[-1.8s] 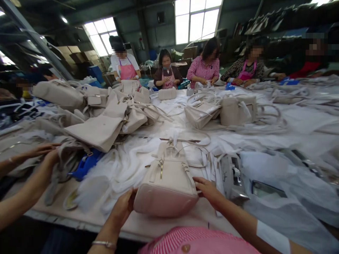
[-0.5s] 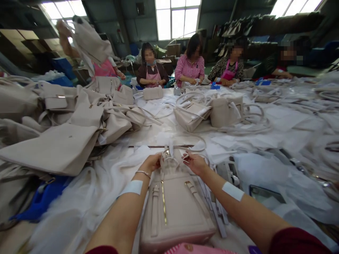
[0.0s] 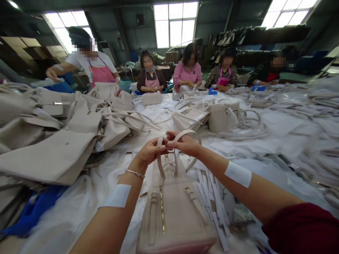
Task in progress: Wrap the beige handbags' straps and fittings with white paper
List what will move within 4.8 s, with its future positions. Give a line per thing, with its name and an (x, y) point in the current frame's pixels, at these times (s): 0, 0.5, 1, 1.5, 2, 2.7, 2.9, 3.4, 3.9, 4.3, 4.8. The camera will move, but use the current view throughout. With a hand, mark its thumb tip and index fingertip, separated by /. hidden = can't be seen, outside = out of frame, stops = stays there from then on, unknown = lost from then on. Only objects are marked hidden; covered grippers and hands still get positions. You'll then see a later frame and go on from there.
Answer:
beige handbag: (174, 210) outside hidden hidden hidden (172, 216) (175, 217) (173, 236) (163, 237) (161, 222) (162, 217)
white wrapping paper piece: hidden hidden hidden hidden hidden hidden hidden hidden hidden (193, 161) (195, 154)
left hand: (166, 148)/(167, 143) (178, 123)/(177, 120) (186, 123)/(189, 119) (181, 137)/(178, 139) unknown
right hand: (168, 143)/(165, 133) (162, 121)/(163, 112) (194, 121)/(171, 112) unknown

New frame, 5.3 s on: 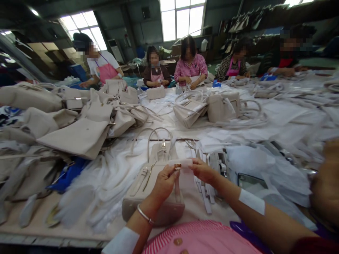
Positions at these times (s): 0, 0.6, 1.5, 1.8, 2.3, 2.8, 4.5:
white wrapping paper piece: (185, 167) (182, 165) (180, 164) (181, 166) (181, 170) (181, 167) (192, 175)
left hand: (180, 172)/(183, 166) (181, 168)/(171, 152) (179, 172)/(182, 172) (177, 169)/(181, 174) (183, 165)/(186, 173) (182, 166)/(184, 174) (192, 179)/(190, 187)
right hand: (186, 166)/(179, 164) (179, 163)/(178, 164) (182, 162)/(181, 164) (182, 162)/(181, 163) (182, 163)/(180, 165) (187, 170)/(183, 169) unknown

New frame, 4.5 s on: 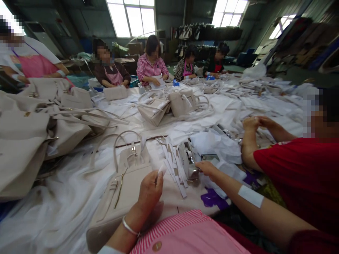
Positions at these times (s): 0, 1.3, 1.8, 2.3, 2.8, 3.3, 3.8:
beige handbag: (127, 194) (124, 198) (124, 198) (118, 199) (119, 197) (125, 193) (136, 174)
white wrapping paper piece: (162, 170) (167, 182) (165, 176) (152, 173) (155, 176) (161, 175) (162, 174)
left hand: (162, 174)/(161, 182) (165, 185)/(166, 181) (162, 179)/(163, 179) (151, 170)/(157, 176) (152, 173)/(160, 169) (161, 180)/(163, 190) (161, 181)/(164, 185)

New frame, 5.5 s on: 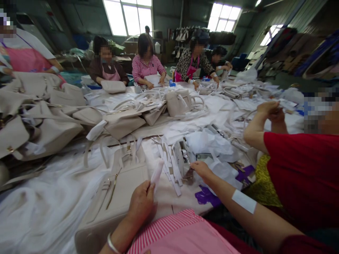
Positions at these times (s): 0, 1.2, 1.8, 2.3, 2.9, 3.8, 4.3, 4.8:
beige handbag: (118, 198) (116, 200) (116, 199) (113, 199) (115, 202) (110, 208) (89, 215) (111, 193)
white wrapping paper piece: (157, 174) (159, 187) (158, 187) (152, 183) (149, 184) hidden hidden hidden
left hand: (153, 185)/(153, 193) (155, 190)/(157, 192) (154, 188)/(155, 185) (149, 186)/(153, 191) (147, 186)/(151, 191) (100, 208)/(94, 209) (87, 204)/(85, 209) (100, 172)/(108, 175)
right hand: (191, 164)/(191, 168) (157, 184)/(160, 192) (156, 186)/(158, 192) (152, 183)/(157, 186) (147, 185)/(151, 189) (109, 199)/(110, 204) (75, 190)/(82, 193) (108, 167)/(103, 170)

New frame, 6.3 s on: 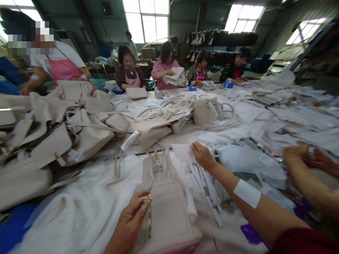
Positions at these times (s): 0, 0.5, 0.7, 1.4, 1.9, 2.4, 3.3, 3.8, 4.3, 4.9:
beige handbag: (165, 210) (154, 244) (154, 242) (156, 232) (157, 235) (160, 234) (163, 233) (169, 233) (172, 218) (173, 219)
white wrapping paper piece: (183, 152) (146, 217) (145, 196) (139, 204) (140, 214) (145, 203) (150, 202) (154, 204) (157, 201) (158, 201)
left hand: (149, 204)/(152, 200) (135, 214)/(144, 206) (136, 210)/(143, 203) (143, 205)/(129, 182) (144, 202)/(151, 207) (147, 198)/(151, 208) (151, 208)/(155, 206) (156, 207)/(157, 211) (159, 207)/(156, 210) (159, 208)/(158, 205)
right hand: (192, 146)/(190, 146) (144, 207)/(143, 205) (147, 195)/(147, 198) (139, 194)/(144, 199) (141, 194)/(144, 201) (153, 200)/(146, 202) (153, 202)/(152, 202) (168, 194)/(166, 187) (236, 188)/(236, 191) (239, 202)/(239, 205)

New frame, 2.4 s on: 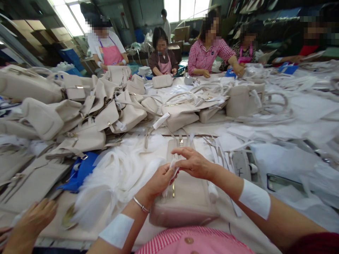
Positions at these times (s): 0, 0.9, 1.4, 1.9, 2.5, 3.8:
beige handbag: (184, 192) (186, 193) (190, 196) (193, 187) (193, 188) (183, 192)
white wrapping paper piece: (173, 168) (177, 170) (179, 172) (182, 171) (182, 171) (180, 176)
left hand: (175, 165)/(177, 173) (177, 173)/(180, 174) (181, 174)/(181, 178) (184, 175)/(180, 178) (183, 176)/(182, 175) (177, 179)/(176, 176)
right hand: (180, 168)/(174, 167) (179, 170)/(178, 169) (193, 167)/(191, 162) (266, 185)/(266, 188) (266, 199)/(266, 202) (181, 178)/(179, 181)

